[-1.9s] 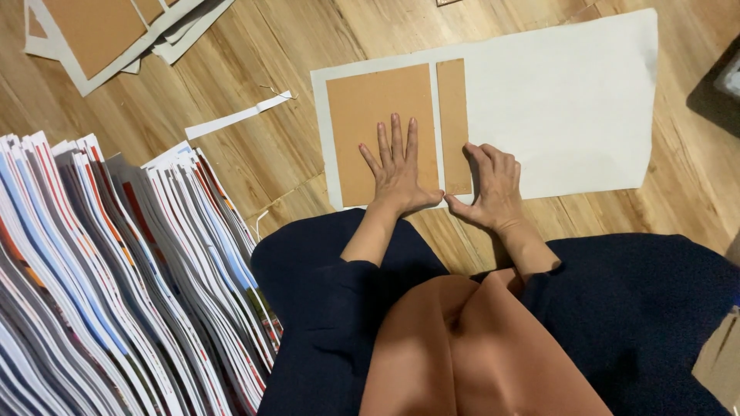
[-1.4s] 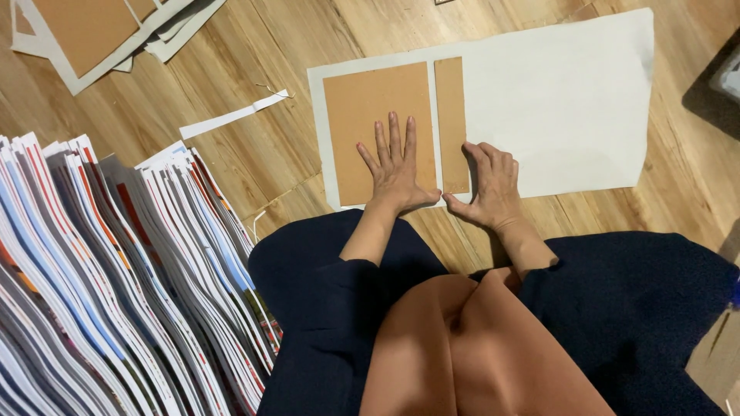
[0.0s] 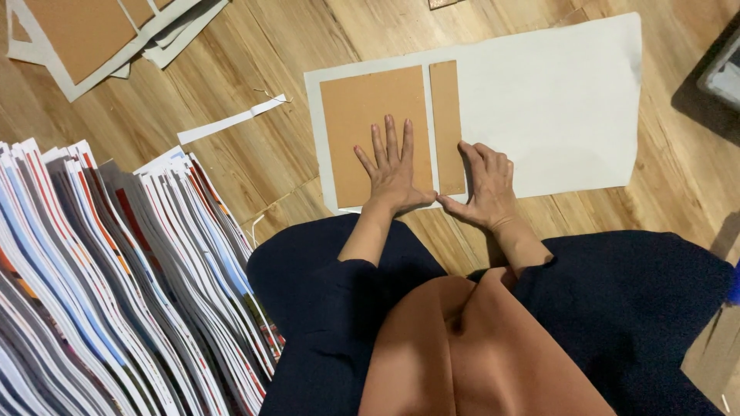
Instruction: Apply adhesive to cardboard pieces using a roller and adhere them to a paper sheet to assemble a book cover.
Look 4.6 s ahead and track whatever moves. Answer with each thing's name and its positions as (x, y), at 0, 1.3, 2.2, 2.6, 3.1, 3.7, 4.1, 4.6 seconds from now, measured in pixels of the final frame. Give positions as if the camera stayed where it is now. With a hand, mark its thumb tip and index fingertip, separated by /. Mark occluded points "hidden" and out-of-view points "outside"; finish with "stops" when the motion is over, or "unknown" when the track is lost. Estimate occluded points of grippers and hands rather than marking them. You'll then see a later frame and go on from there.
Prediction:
right hand: (439, 201)/(460, 144) (454, 184)/(459, 140) (458, 181)/(458, 140) (458, 183)/(459, 138) (459, 183)/(461, 137) (501, 44)/(512, 33) outside outside

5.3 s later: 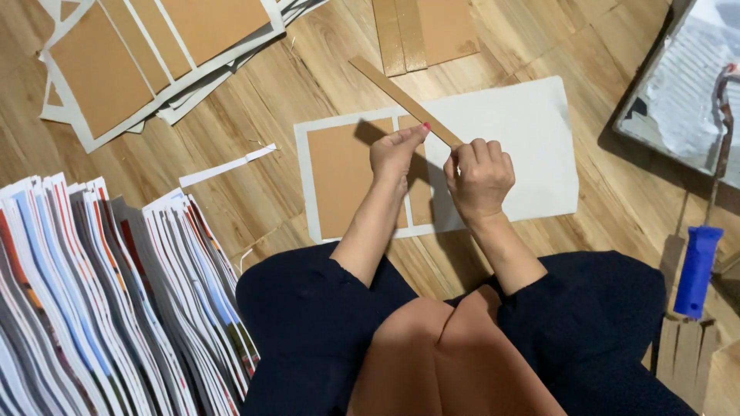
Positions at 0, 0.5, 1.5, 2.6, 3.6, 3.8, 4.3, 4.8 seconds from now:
narrow cardboard strip: (407, 103) (447, 173) (450, 157) (447, 163) stops
left hand: (427, 128)/(421, 129) (438, 198)/(436, 192) (417, 195)/(400, 169) (438, 200)/(429, 159) (445, 207)/(436, 162) stops
right hand: (460, 153)/(459, 159) (470, 187)/(474, 180) (465, 174)/(470, 175) (460, 181)/(461, 181) stops

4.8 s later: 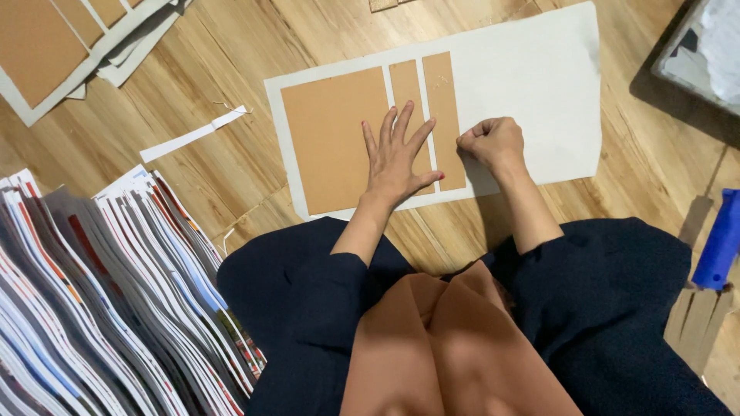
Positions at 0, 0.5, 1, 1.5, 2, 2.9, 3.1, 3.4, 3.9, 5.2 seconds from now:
narrow cardboard strip: (444, 121) (443, 123) (443, 124) (443, 123) (421, 135) stops
left hand: (445, 176)/(434, 122) (446, 177)/(433, 125) (445, 178)/(433, 126) (440, 178)/(430, 120) (438, 179)/(430, 119) (420, 187)/(407, 130) (418, 190)/(404, 134) (412, 171)/(404, 132) (406, 160)/(400, 130) (396, 144)/(390, 124)
right hand: (467, 142)/(467, 141) (468, 144)/(467, 144) (466, 144)/(465, 143) (464, 185)/(467, 146) (461, 186)/(464, 145) (443, 192)/(444, 147) (444, 191)/(441, 149) (450, 177)/(444, 147) (449, 18)/(459, 15) outside

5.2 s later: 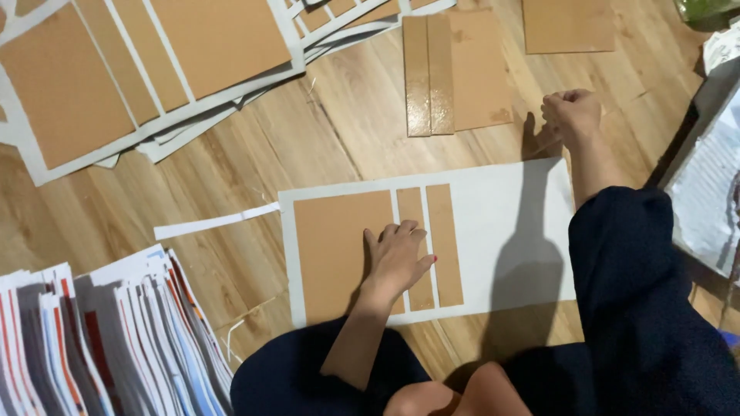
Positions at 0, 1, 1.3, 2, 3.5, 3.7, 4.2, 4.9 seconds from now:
large cardboard cover panel: (569, 24) (571, 15) (570, 8) (668, 73) (533, 258) (527, 252) (530, 256) (532, 256)
left hand: (429, 258)/(422, 236) (435, 240)/(427, 220) (438, 239)/(428, 220) (532, 172)/(518, 167) (479, 274)/(466, 280) stops
right hand: (547, 104)/(551, 107) (562, 62)/(622, 61) (587, 48)/(611, 62) (667, 121)/(662, 130) (559, 263)/(565, 262) (554, 261)/(562, 262) stops

